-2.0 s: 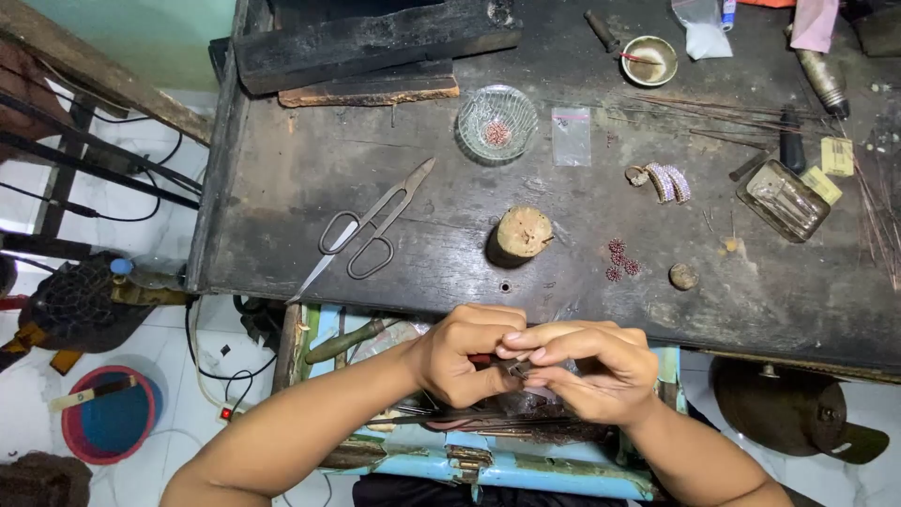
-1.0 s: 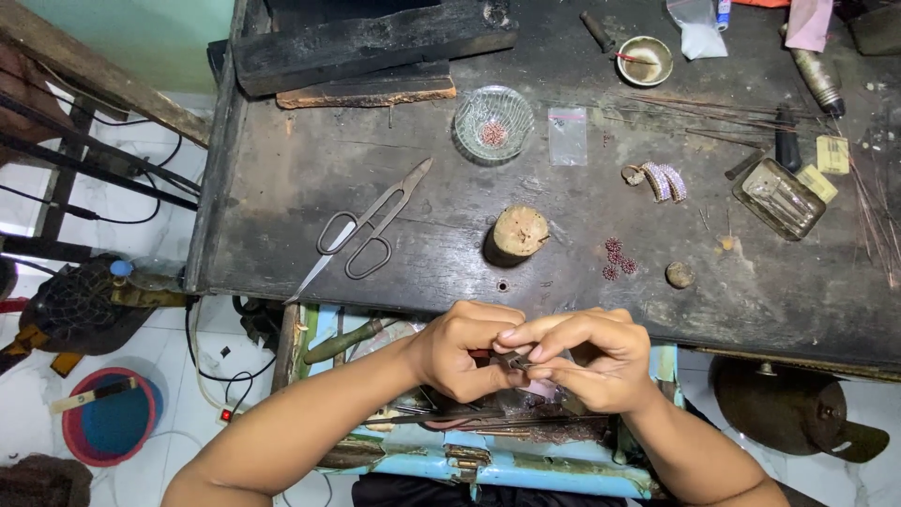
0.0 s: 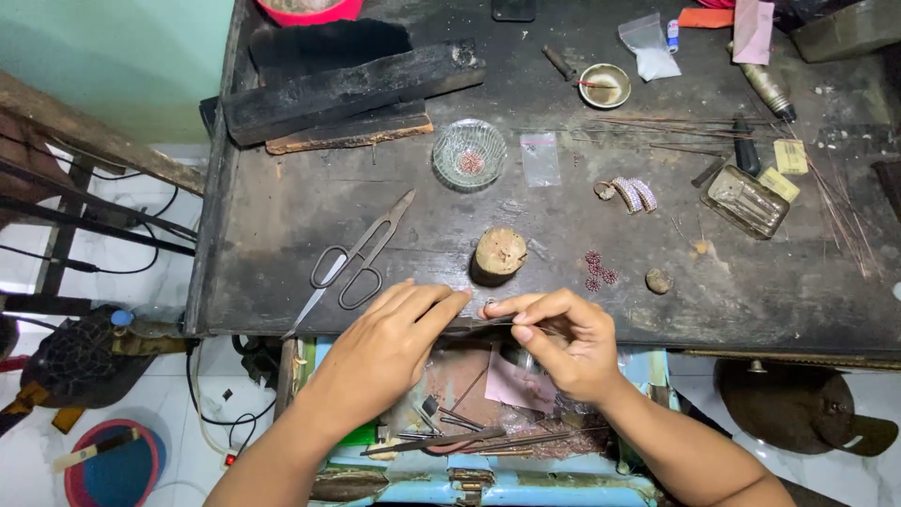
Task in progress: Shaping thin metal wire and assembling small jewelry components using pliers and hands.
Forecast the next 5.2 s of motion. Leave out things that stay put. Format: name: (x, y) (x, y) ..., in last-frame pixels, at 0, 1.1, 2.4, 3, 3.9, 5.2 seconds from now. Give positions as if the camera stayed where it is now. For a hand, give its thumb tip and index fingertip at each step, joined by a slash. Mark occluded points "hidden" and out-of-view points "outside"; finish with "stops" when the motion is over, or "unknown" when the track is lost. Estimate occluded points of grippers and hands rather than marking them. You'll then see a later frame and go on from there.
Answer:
red-handled pliers: hidden (339, 266) (457, 363) (455, 370) (346, 297) (263, 312)
large metal shears: (365, 253) (369, 249) (505, 332) (499, 331) (379, 268) (352, 294)
short thin wire piece: (493, 321) (529, 280) (568, 268) (560, 270) (533, 286) hidden
left hand: (429, 327)/(464, 297) (353, 281)/(332, 264) (483, 372)/(478, 365) (474, 366)/(474, 355) (367, 300)/(349, 285) unknown
right hand: (517, 327)/(521, 325) (542, 281)/(545, 261) (571, 277)/(577, 264) (564, 278)/(557, 262) (544, 278)/(534, 273) (576, 235)/(568, 233)

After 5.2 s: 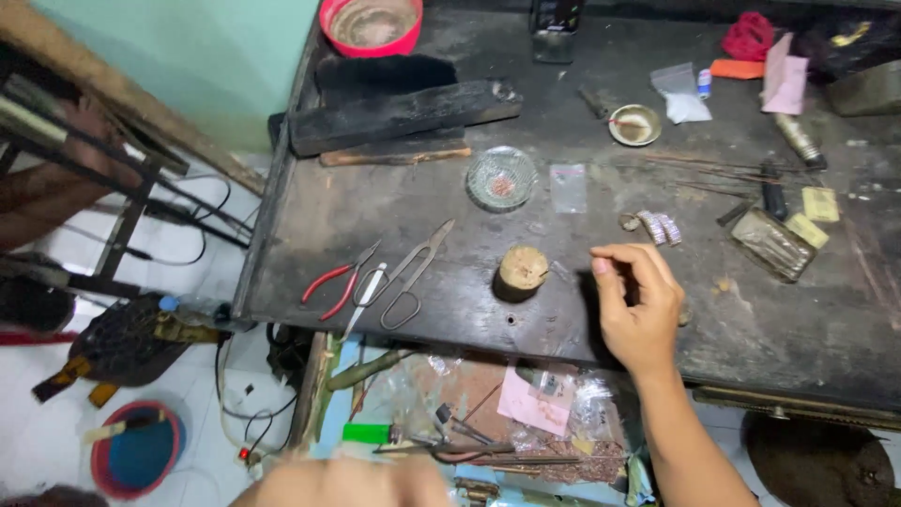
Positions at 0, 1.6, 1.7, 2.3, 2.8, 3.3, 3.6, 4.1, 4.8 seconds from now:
right hand: (602, 257)/(595, 255) (596, 255)/(589, 252) (601, 255)/(593, 248) (623, 270)/(619, 257) (605, 276)/(613, 269) (583, 280)/(596, 283) (572, 279)/(589, 289) (578, 277)/(598, 295) (577, 273)/(592, 285)

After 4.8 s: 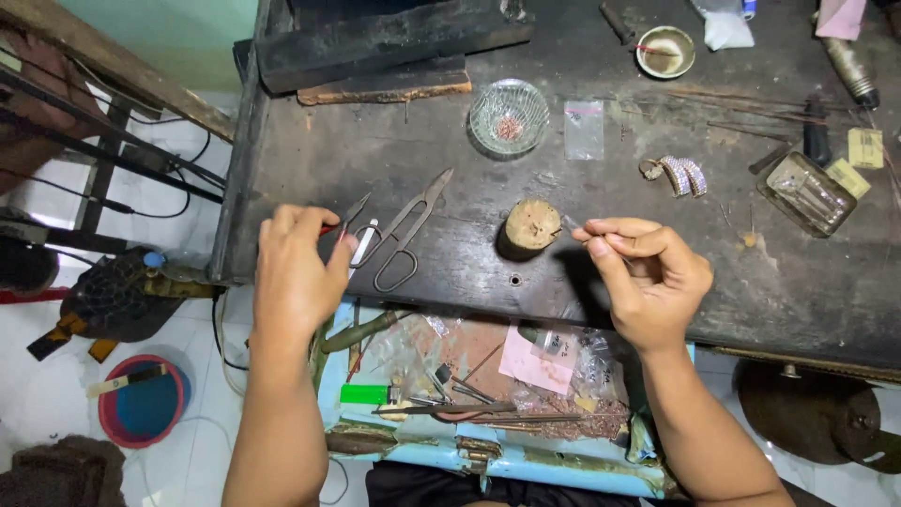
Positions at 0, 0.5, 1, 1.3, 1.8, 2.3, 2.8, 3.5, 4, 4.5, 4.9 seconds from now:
red-handled pliers: (338, 227) (342, 238) (483, 285) (523, 313) (528, 294) (545, 286) (536, 286) (537, 285) (537, 290) (536, 292) (525, 311)
short thin wire piece: (583, 234) (576, 245) (585, 267) (580, 263) (564, 274) (563, 286) (569, 296) (570, 296) (565, 299) (567, 304) (562, 327)
left hand: (345, 245)/(331, 224) (351, 248)/(330, 244) (452, 225)/(480, 194) (514, 298)/(525, 274) (534, 309)/(553, 274) (526, 309)/(547, 276) (528, 303)/(539, 282) (528, 301)/(541, 278) (530, 303)/(540, 282) (530, 305)/(541, 282) (543, 322)/(520, 326)
right hand: (590, 238)/(607, 252) (582, 255)/(599, 266) (578, 271)/(596, 279) (588, 272)/(603, 281) (573, 281)/(593, 294) (562, 289)/(576, 305) (553, 300)/(565, 291) (555, 289)/(560, 292) (554, 294)/(559, 295) (553, 301)/(561, 301) (547, 319)/(556, 319)

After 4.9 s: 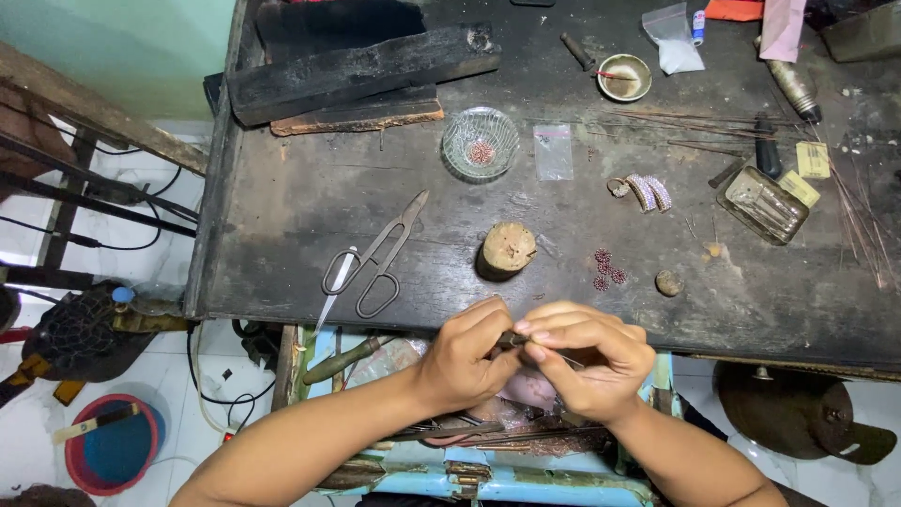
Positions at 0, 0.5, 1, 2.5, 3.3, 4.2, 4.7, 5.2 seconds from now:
red-handled pliers: (505, 342) (501, 358) (498, 363) (496, 358) (494, 358) (492, 354) (489, 351) (493, 360)
short thin wire piece: (543, 349) (525, 364) (524, 367) (522, 366) (523, 364) (514, 358) (517, 356) (512, 364)
left hand: (525, 345)/(503, 349) (525, 360)/(511, 349) (527, 368)/(490, 364) (525, 359)/(502, 363) (522, 357)/(500, 361) (526, 359)/(501, 357) (524, 361)/(501, 355) (524, 366)/(502, 366)
right hand: (529, 342)/(538, 341) (523, 368)/(539, 365) (527, 367)/(542, 367) (516, 369)/(519, 358) (511, 367)/(518, 360) (509, 361)/(516, 356) (517, 354)/(521, 354) (512, 368)/(513, 362)

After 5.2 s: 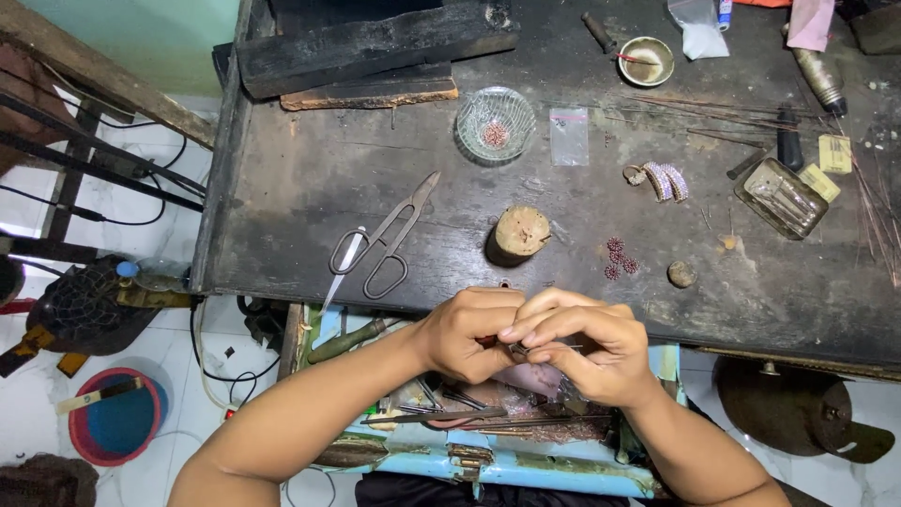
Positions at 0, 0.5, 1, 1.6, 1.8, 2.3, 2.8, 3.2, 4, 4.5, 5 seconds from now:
red-handled pliers: (504, 345) (508, 351) (510, 345) (513, 302) (426, 225) (366, 229) (311, 233) stops
large metal shears: (384, 238) (384, 238) (384, 238) (384, 238) (384, 238) (384, 238) (400, 238) (402, 219) (540, 325) (534, 324) (524, 318)
short thin wire piece: (525, 349) (527, 354) (532, 350) (556, 308) (574, 283) (627, 239) (612, 239) (607, 241) (599, 256) (595, 255) (584, 261)
left hand: (536, 352)/(512, 352) (544, 358)/(520, 359) (542, 360)/(523, 358) (508, 302)/(525, 293) (417, 237)/(426, 217) (378, 259)/(349, 237) (377, 279)/(355, 266) (386, 256)/(371, 251) (515, 366)/(505, 365) (517, 359)/(510, 357) (495, 353)/(476, 364)
right hand: (525, 353)/(526, 348) (528, 356)/(530, 357) (528, 356)/(540, 345) (561, 317)/(578, 316) (585, 284)/(602, 283) (647, 228)/(646, 229) (615, 236)/(628, 235) (612, 243)/(620, 233) (600, 265)/(630, 264) (596, 265)/(623, 264) (587, 258)/(584, 259)

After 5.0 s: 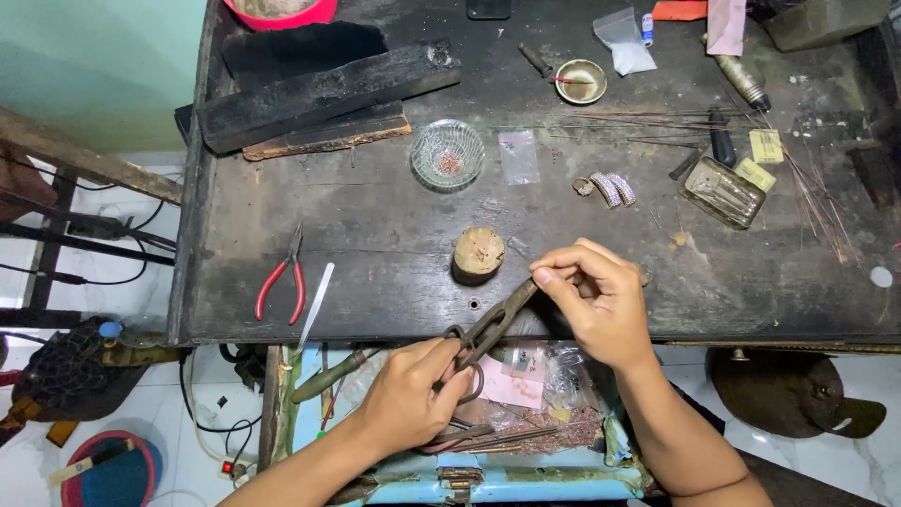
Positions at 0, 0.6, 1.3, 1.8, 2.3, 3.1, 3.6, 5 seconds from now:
red-handled pliers: (284, 276) (284, 276) (284, 276) (284, 276) (284, 276) (284, 276) (284, 276) (458, 310)
large metal shears: (484, 332) (370, 263) (361, 266) stops
short thin wire piece: (536, 272) (524, 307) hidden hidden hidden hidden (481, 300) (529, 261)
left hand: (465, 369)/(448, 382) (374, 302)/(361, 293) outside unknown
right hand: (538, 269)/(536, 270) (531, 305)/(523, 306) (680, 257)/(674, 257) (735, 225)/(745, 217) (575, 298)/(573, 290) (519, 309)/(521, 309) (488, 299)/(488, 299) (538, 268)/(528, 264)

